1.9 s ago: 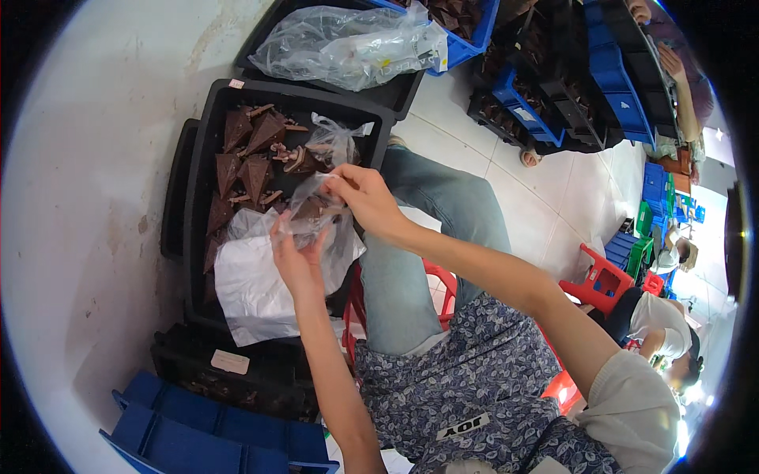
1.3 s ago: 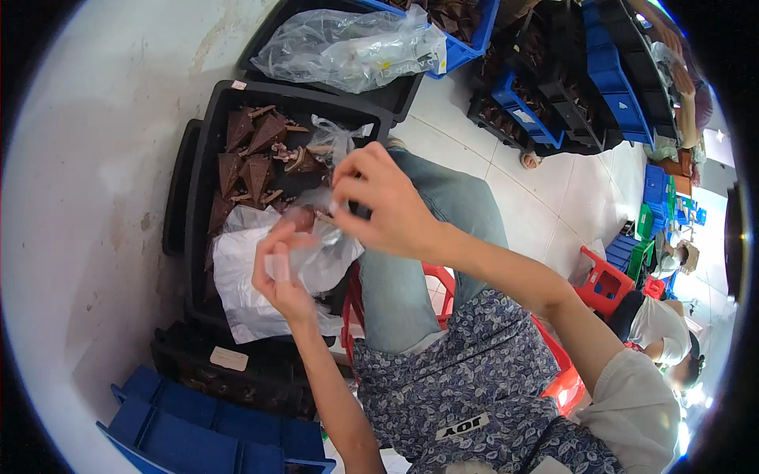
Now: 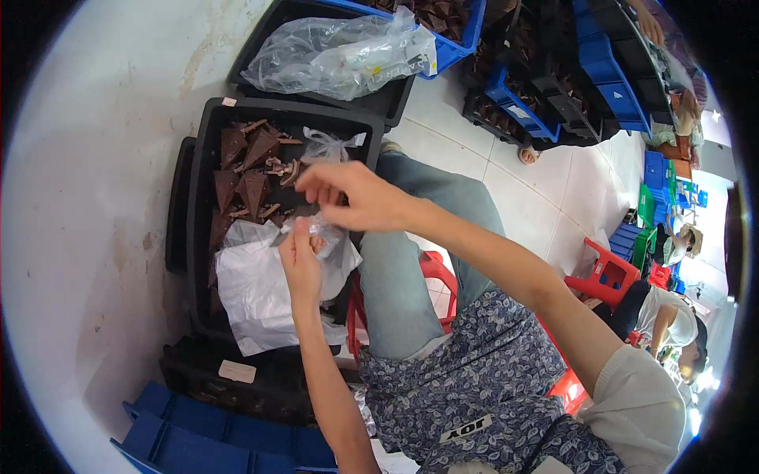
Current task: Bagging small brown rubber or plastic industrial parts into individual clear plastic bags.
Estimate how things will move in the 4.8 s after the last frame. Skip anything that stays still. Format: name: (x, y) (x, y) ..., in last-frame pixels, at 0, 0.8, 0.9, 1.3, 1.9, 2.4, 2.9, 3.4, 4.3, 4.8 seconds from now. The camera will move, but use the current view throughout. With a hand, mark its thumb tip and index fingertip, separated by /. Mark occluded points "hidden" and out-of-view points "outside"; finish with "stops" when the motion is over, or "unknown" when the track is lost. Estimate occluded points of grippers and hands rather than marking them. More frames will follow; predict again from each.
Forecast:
clear plastic bag: (320, 235) (311, 231) (313, 234) (303, 230) (297, 148) (298, 141) stops
brown pyramid-shaped part: (319, 238) (317, 234) (315, 235) (305, 237) (289, 146) (288, 139) stops
clear plastic bag: hidden hidden hidden hidden (335, 276) (322, 265) (330, 197) (333, 259) (316, 249) (326, 241)
left hand: (298, 220)/(316, 237) (297, 241)/(294, 236) (305, 238)/(302, 236) (285, 248)/(280, 252) (292, 291)/(269, 280) (276, 286)/(259, 283) (269, 286)/(255, 282) (306, 257)/(310, 244) (250, 306)/(234, 291) (296, 245)/(300, 251)
right hand: (320, 212)/(313, 203) (298, 224)/(303, 232) (302, 219)/(302, 230) (310, 209)/(302, 198) (314, 228)/(304, 210) (323, 226)/(336, 223) (354, 150)/(359, 146) (335, 319)/(340, 306) (324, 224)/(334, 216) (334, 186)/(347, 163)

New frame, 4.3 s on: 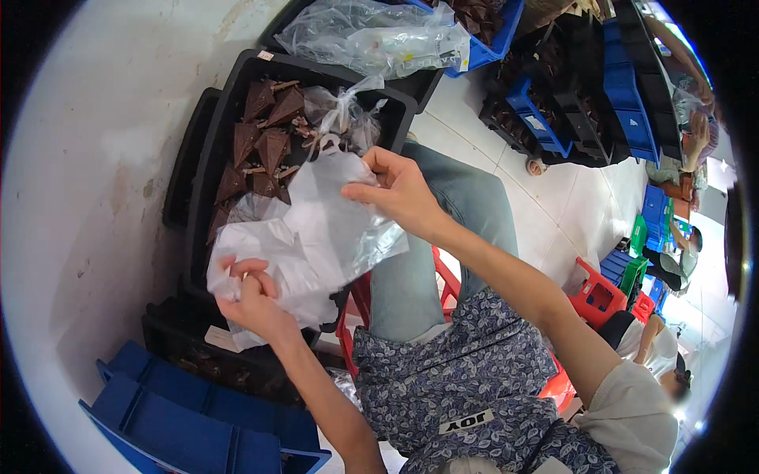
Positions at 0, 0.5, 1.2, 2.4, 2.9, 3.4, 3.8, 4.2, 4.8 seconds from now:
clear plastic bag: (338, 213) (355, 203) (335, 202) (394, 143) (340, 183) (330, 188) (333, 196) (304, 193) (297, 203)
brown pyramid-shaped part: (319, 141) (319, 141) (319, 141) (319, 141) (319, 141) (319, 141) (319, 141) (311, 137) (289, 219)
left hand: (252, 269)/(236, 250) (314, 208)/(316, 216) (294, 209)/(297, 201) (243, 248)/(231, 230) (354, 186)/(347, 189) (334, 200)/(323, 202) (308, 211)/(307, 207) (289, 207)/(298, 214) (277, 228)/(283, 222)
right hand: (347, 191)/(358, 185) (368, 151)/(387, 129) (340, 187)/(338, 189) (398, 127)/(401, 128) (362, 172)/(364, 166) (347, 176)/(349, 181) (350, 152)/(355, 152) (309, 142)/(309, 116) (302, 230)/(288, 218)

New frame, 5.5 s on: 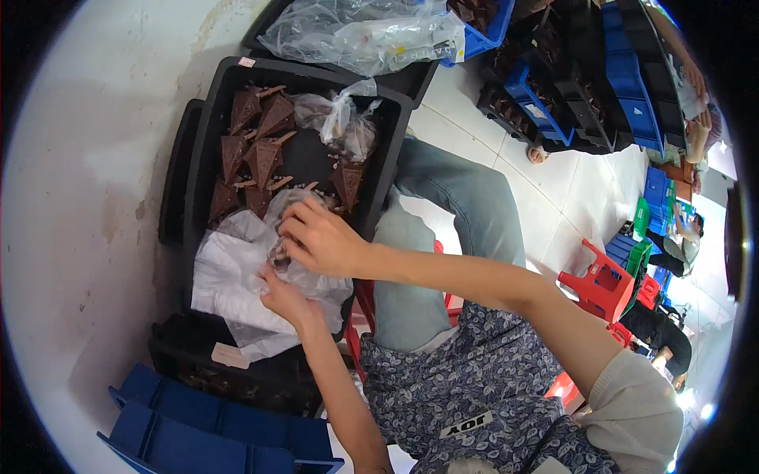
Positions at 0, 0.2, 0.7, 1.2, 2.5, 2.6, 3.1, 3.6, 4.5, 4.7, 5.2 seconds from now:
clear plastic bag: (294, 231) (291, 236) (295, 247) (323, 258) (321, 238) (327, 235) (334, 233) (331, 214) (339, 121) stops
brown pyramid-shaped part: (286, 243) (288, 243) (299, 247) hidden (328, 238) (333, 236) (339, 235) (332, 217) (335, 125) stops
clear plastic bag: hidden hidden hidden hidden hidden hidden hidden hidden (311, 220) (308, 212) (308, 200)
left hand: (268, 262)/(270, 260) (268, 270)/(268, 269) (261, 305)/(260, 291) (347, 241)/(337, 223) (325, 238)/(310, 224) (326, 238)/(311, 225) (321, 229)/(313, 217) (294, 230)/(291, 233) (301, 231)/(280, 203) (297, 225)/(283, 204) (272, 232)/(264, 228)
right hand: (288, 243)/(286, 232) (310, 193)/(316, 180) (329, 189)/(329, 176) (335, 233)/(315, 224) (318, 215)/(315, 212) (323, 212)/(322, 209) (327, 199)/(327, 208) (347, 177)/(353, 171) (339, 170)/(351, 134) (327, 198)/(330, 191) (358, 143)/(348, 146)

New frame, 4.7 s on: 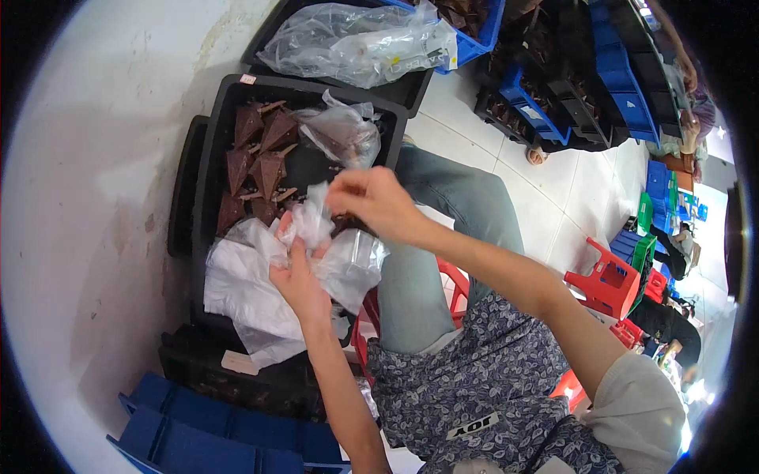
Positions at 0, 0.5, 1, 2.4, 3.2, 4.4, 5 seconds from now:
clear plastic bag: (311, 223) (310, 212) (288, 224) (283, 261) (288, 260) (322, 248) (308, 250)
brown pyramid-shaped part: (279, 129) (279, 129) (279, 129) (303, 246) (301, 258) (326, 252) (330, 257)
left hand: (301, 235)/(287, 216) (277, 243)/(269, 239) (288, 229)/(295, 229) (248, 270)/(243, 273) (256, 285)/(256, 280) (308, 232)/(316, 231) (295, 238)/(305, 227)
right hand: (328, 209)/(331, 202) (355, 155)/(346, 158) (314, 238)/(320, 223) (320, 246)/(337, 209) (323, 250)/(317, 241) (322, 228)/(306, 215) (318, 258)/(312, 244)

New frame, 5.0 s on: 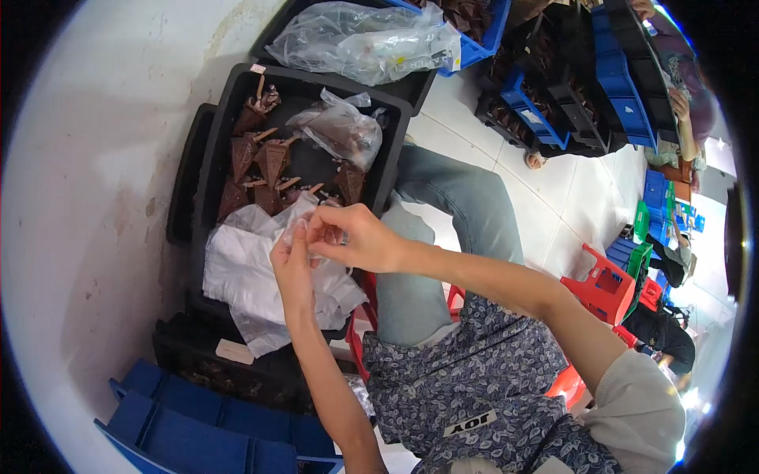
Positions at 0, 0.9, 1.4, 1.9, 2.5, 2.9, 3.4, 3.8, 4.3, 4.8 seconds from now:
clear plastic bag: (311, 235) (328, 248) (333, 244) (331, 248) (335, 247) (329, 247) (289, 106) stops
brown pyramid-shaped part: (332, 243) (338, 253) (341, 249) (340, 250) (342, 251) (322, 199) (295, 118) stops
clear plastic bag: hidden hidden hidden hidden hidden hidden (341, 266) (326, 256) (325, 228) (312, 222)
left hand: (298, 224)/(308, 214) (305, 243)/(297, 231) (305, 237)/(305, 236) (300, 252)/(276, 237) (302, 252)/(300, 252) (307, 265)/(301, 266) (285, 236)/(285, 222) (288, 238)/(288, 239) (220, 274)/(232, 262) (328, 227)/(325, 226)
right hand: (320, 243)/(315, 229) (316, 224)/(309, 231) (319, 211)/(316, 215) (317, 223)/(314, 220) (326, 222)/(322, 216) (336, 259)/(332, 248) (324, 127)/(310, 112) (320, 228)/(323, 221) (330, 206)/(338, 196) (329, 215)/(329, 206)

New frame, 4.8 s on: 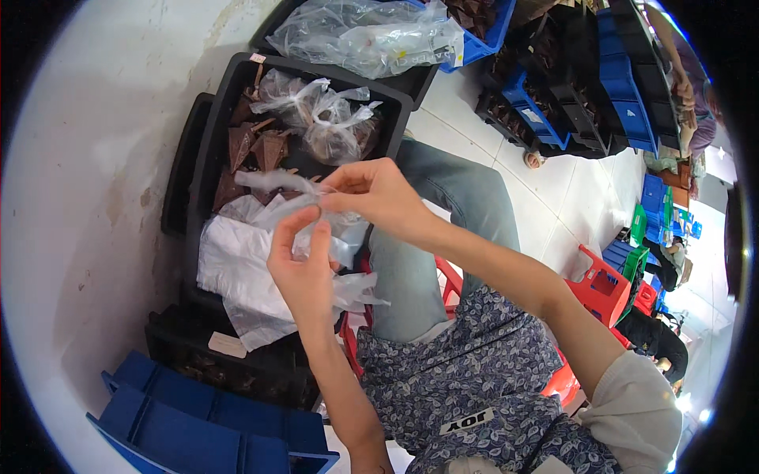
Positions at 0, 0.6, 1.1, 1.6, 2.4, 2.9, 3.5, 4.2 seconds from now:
clear plastic bag: (308, 213) (306, 208) (310, 212) (295, 226) (284, 211) (279, 227) (292, 214) (311, 223)
brown pyramid-shaped part: (243, 109) (243, 109) (243, 109) (243, 109) (270, 123) (283, 219) (292, 213) (321, 216)
left hand: (324, 219)/(322, 217) (308, 215)/(314, 217) (287, 227)/(296, 220) (279, 236)/(281, 225) (257, 216)/(284, 207) (253, 224)/(268, 218) (280, 220)/(279, 221) (269, 266)/(268, 270)
right hand: (326, 207)/(326, 197) (330, 209)/(332, 193) (330, 202)/(335, 182) (274, 123)/(277, 106) (270, 161)/(260, 103) (307, 228)/(274, 201) (322, 182)/(325, 175) (341, 179)/(345, 156)

